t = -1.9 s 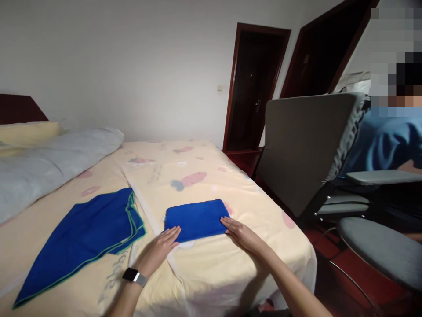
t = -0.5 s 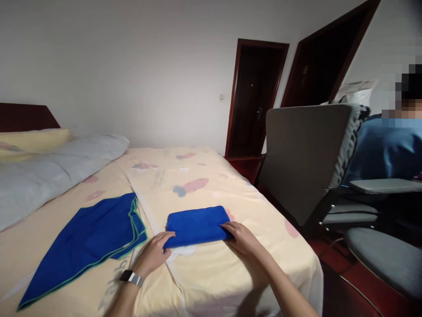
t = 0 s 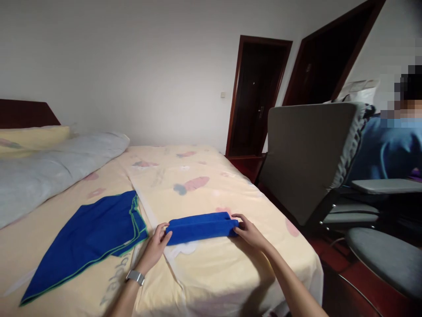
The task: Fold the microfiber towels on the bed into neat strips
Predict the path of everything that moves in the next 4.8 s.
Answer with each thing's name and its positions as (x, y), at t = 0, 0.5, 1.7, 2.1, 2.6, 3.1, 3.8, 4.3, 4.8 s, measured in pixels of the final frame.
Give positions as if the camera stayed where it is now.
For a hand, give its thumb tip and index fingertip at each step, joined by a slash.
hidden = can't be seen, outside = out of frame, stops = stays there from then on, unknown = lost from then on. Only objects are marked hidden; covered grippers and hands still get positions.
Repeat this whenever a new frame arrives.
plain blue microfiber towel: (200, 227) (199, 231) (200, 231) (200, 226) (197, 215) (198, 212) (198, 216) stops
left hand: (171, 232)/(170, 225) (172, 235)/(172, 230) (177, 249)/(184, 234) (168, 235)/(175, 227) (172, 216)/(174, 211) (186, 224)/(192, 214) (172, 226)/(179, 216) (190, 223)/(195, 212) (170, 224)/(179, 215)
right hand: (235, 227)/(231, 217) (232, 222)/(229, 218) (231, 235)/(223, 224) (231, 231)/(224, 218) (224, 208)/(223, 203) (199, 221)/(195, 211) (223, 218)/(217, 211) (199, 221)/(196, 209) (220, 217)/(213, 209)

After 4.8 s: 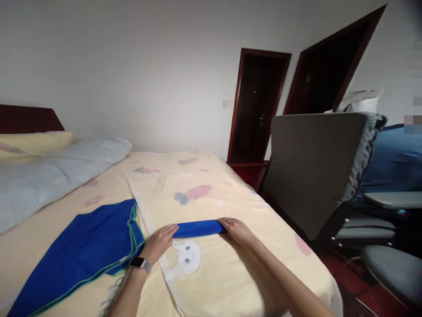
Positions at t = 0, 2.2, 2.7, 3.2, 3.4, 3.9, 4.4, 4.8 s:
plain blue microfiber towel: (198, 228) hidden hidden outside stops
blue towel with green trim: (86, 246) (80, 253) (136, 296) outside outside outside (205, 307) (200, 308)
left hand: (171, 238)/(181, 227) (117, 253)/(120, 255) outside outside outside (189, 276)/(195, 267) (196, 260)/(199, 250) (158, 278)/(171, 269)

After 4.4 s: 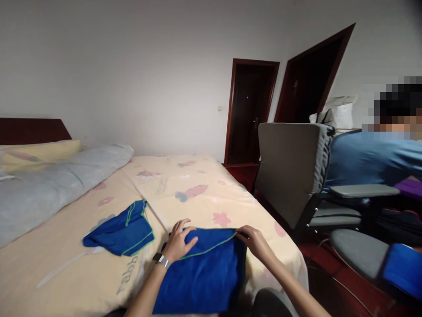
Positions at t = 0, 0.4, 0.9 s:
blue towel with green trim: (201, 271) (197, 270) (199, 212)
left hand: (194, 239)/(196, 232) (166, 252)/(176, 246) (168, 149)/(164, 151)
right hand: (236, 234)/(235, 235) (251, 250)/(246, 249) (231, 159)/(232, 161)

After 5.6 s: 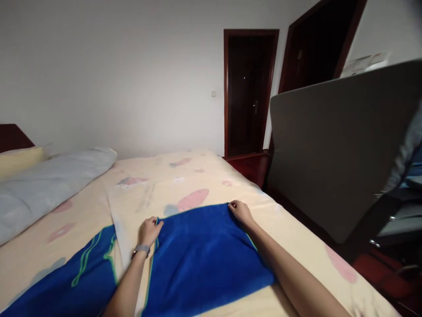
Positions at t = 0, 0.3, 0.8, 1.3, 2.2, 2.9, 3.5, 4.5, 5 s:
blue towel with green trim: (204, 258) (205, 260) (204, 259) (205, 259) (181, 246) hidden hidden (199, 285) (199, 312)
right hand: (228, 204)/(228, 206) (228, 203)/(228, 205) (227, 204)/(229, 210) (224, 204)/(232, 212) (325, 200)/(301, 185) unknown

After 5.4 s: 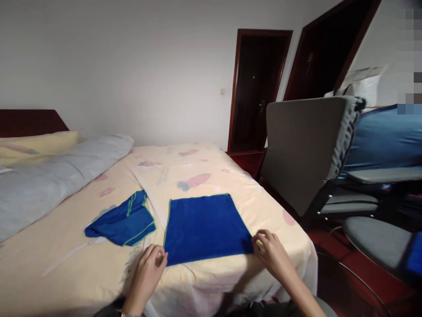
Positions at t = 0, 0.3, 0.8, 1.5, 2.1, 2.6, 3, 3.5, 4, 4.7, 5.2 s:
blue towel with green trim: (204, 227) (206, 226) (205, 226) (205, 219) (204, 220) (203, 221) (204, 219) (204, 221) (202, 221) (203, 221) (202, 217)
left hand: (168, 253)/(168, 259) (199, 258)/(203, 238) (180, 263)/(188, 256) (175, 237)/(177, 235) (170, 241)/(171, 234) (167, 243)/(170, 240) (186, 258)/(196, 245) (170, 256)/(179, 246) (182, 255)/(190, 244) (177, 252)/(185, 242) (173, 239)/(176, 237)
right hand: (253, 244)/(249, 242) (203, 257)/(198, 236) (246, 252)/(235, 245) (243, 228)/(245, 231) (242, 228)/(245, 231) (244, 229)/(246, 229) (203, 253)/(196, 241) (232, 248)/(226, 233) (232, 240)/(224, 231) (240, 242)/(234, 228) (243, 230)/(236, 226)

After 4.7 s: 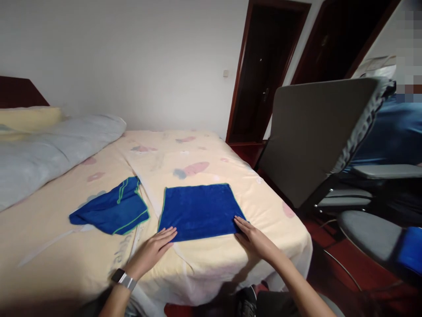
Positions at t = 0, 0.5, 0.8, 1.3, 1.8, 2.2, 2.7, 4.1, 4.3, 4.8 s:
blue towel with green trim: (200, 211) (199, 207) (199, 206) (200, 206) (199, 208) (200, 206) (199, 207) (199, 207) (198, 206) (200, 201)
left hand: (172, 243)/(180, 233) (167, 230)/(171, 228) (166, 222)/(165, 216) (162, 221)/(162, 219) unknown
right hand: (238, 233)/(232, 219) (243, 221)/(235, 217) (239, 211)/(237, 204) (243, 212)/(242, 208) (243, 213)/(245, 213) (204, 231)/(198, 220) (240, 223)/(231, 214) (239, 223)/(230, 211) (242, 216)/(233, 210) (237, 205)/(237, 199)

